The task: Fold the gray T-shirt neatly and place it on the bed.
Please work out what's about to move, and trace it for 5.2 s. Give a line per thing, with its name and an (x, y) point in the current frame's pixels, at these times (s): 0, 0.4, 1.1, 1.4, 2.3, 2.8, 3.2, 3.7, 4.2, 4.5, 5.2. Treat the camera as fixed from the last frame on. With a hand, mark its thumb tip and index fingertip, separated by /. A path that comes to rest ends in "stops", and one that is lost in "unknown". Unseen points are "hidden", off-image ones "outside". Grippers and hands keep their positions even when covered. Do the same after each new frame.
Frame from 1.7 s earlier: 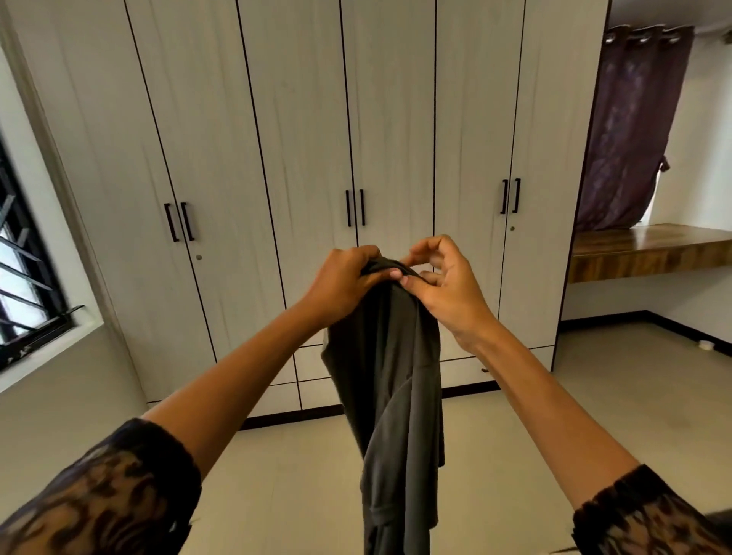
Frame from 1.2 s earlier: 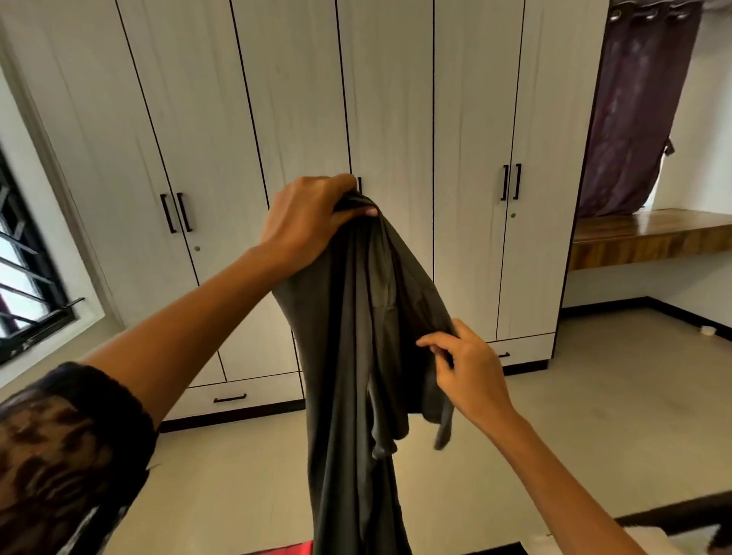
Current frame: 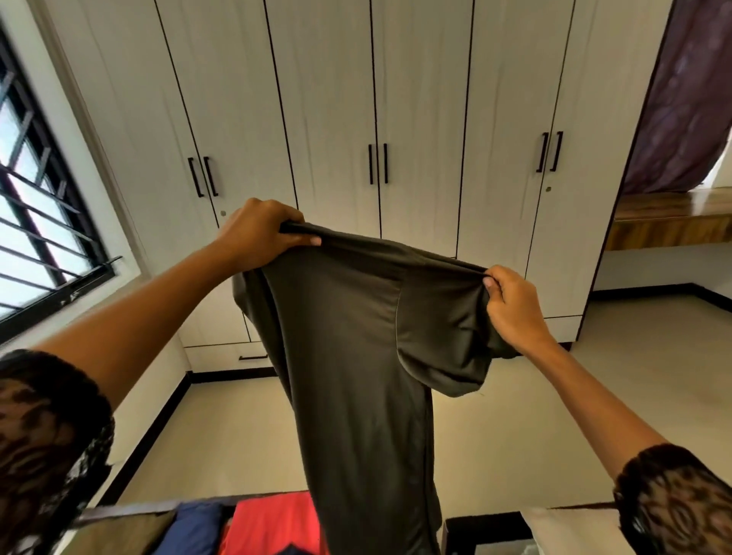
gray T-shirt: (360, 366) (339, 376) outside hidden hidden hidden hidden hidden hidden outside outside
left hand: (321, 236)/(305, 235) (240, 251)/(247, 241) outside unknown
right hand: (488, 278)/(479, 280) (446, 291)/(435, 286) outside unknown

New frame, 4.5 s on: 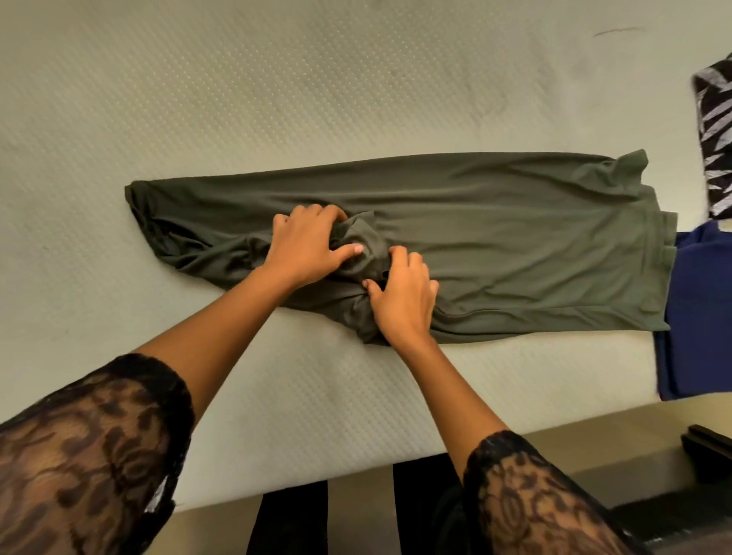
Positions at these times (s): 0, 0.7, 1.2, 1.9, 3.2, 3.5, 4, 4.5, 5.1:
gray T-shirt: (429, 238) (475, 245) (490, 244) (497, 247) (401, 247) (408, 245) (483, 242) (484, 246) (543, 247)
left hand: (360, 239)/(340, 214) (479, 218)/(468, 186) (513, 161)/(499, 124) (537, 182)/(523, 131) (168, 241)/(202, 207) (237, 152)/(261, 151) (384, 239)/(389, 186) (337, 218)/(340, 168) (438, 116)/(448, 115)
right hand: (368, 275)/(390, 253) (572, 217)/(593, 195) (640, 163)/(657, 148) (631, 158)/(657, 142) (223, 276)/(223, 224) (280, 228)/(264, 208) (401, 267)/(395, 258) (319, 281)/(363, 239) (462, 269)/(454, 237)

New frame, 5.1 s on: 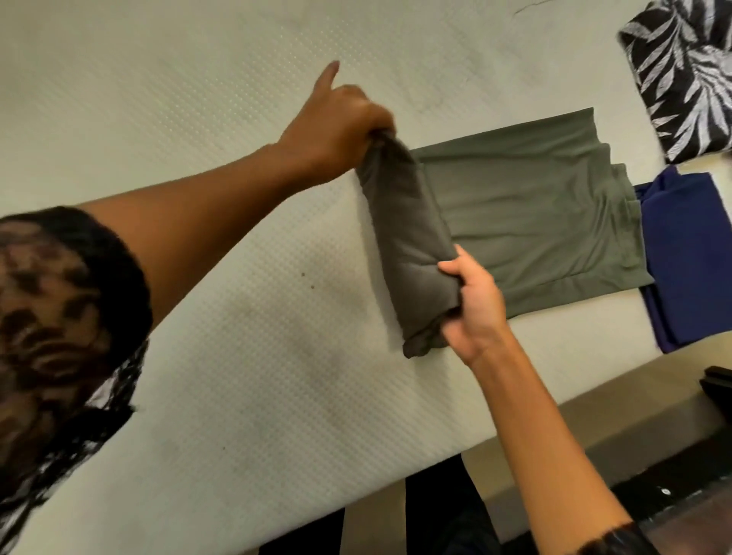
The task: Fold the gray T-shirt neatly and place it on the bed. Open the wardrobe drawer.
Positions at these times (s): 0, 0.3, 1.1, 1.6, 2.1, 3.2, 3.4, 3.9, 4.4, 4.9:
gray T-shirt: (503, 229) (516, 222) (554, 214) (560, 219) (565, 202) (694, 253) (688, 254) (675, 261) (675, 261) hidden
left hand: (374, 122)/(385, 119) (440, 133)/(450, 111) (451, 184)/(460, 177) (570, 120)/(586, 98) (494, 186)/(545, 163) (598, 214)/(652, 213) (593, 233)/(662, 213) outside unknown
right hand: (431, 267)/(417, 237) (512, 260)/(515, 245) (501, 263)/(485, 217) (664, 230)/(658, 212) (532, 259)/(565, 203) (638, 325)/(686, 273) (627, 319)/(684, 269) outside unknown

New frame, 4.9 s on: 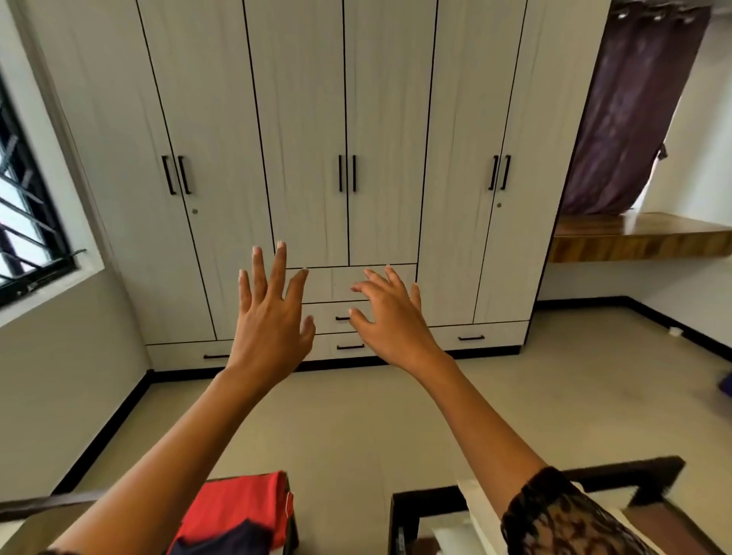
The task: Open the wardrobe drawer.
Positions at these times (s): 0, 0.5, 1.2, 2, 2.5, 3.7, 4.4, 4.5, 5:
wardrobe drawer with black handle: (341, 317) (341, 317) (341, 317) (341, 317) (350, 319) (350, 336) (351, 348) (351, 351) (353, 356)
left hand: (309, 314)/(299, 266) (310, 270)/(305, 239) (331, 253)/(329, 233) (344, 304)/(344, 295) (347, 325)/(348, 315) (348, 357)/(351, 345) (351, 377)/(353, 363) (351, 381)/(353, 367) (353, 387)/(355, 373)
right hand: (349, 303)/(348, 279) (338, 264)/(341, 244) (350, 246)/(353, 235) (352, 298)/(352, 295) (353, 321)/(352, 314) (354, 356)/(353, 346) (361, 374)/(356, 364) (360, 379)/(356, 368) (363, 385)/(358, 373)

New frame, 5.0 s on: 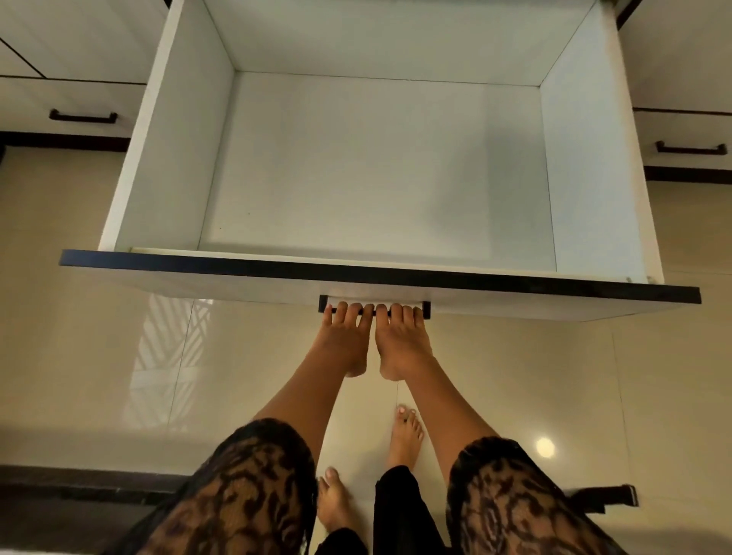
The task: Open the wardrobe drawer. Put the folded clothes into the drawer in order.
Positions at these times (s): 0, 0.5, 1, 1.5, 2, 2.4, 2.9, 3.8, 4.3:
wardrobe drawer with black handle: (381, 183) (382, 182) (405, 219) stops

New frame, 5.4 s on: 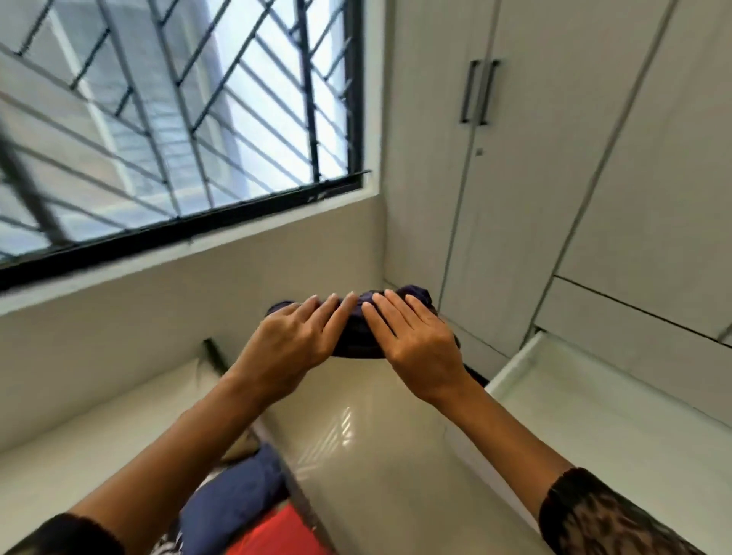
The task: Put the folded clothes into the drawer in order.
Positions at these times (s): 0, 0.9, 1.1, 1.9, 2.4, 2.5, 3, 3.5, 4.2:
folded dark purple garment: (359, 326) (599, 347) (581, 378) (528, 435) (523, 437) (524, 435) (539, 434) (539, 434) hidden
left hand: (312, 342)/(339, 296) (569, 339)/(597, 316) (545, 364)/(578, 350) (501, 429)/(507, 440) (500, 443)/(512, 446) (502, 441)/(513, 444) (512, 405)/(516, 387) (367, 394)/(383, 357) outside
right hand: (384, 321)/(369, 300) (631, 347)/(629, 326) (613, 372)/(605, 362) (533, 490)/(526, 461) (522, 463)/(513, 449) (521, 458)/(514, 447) (517, 402)/(517, 387) (388, 387)/(389, 353) outside

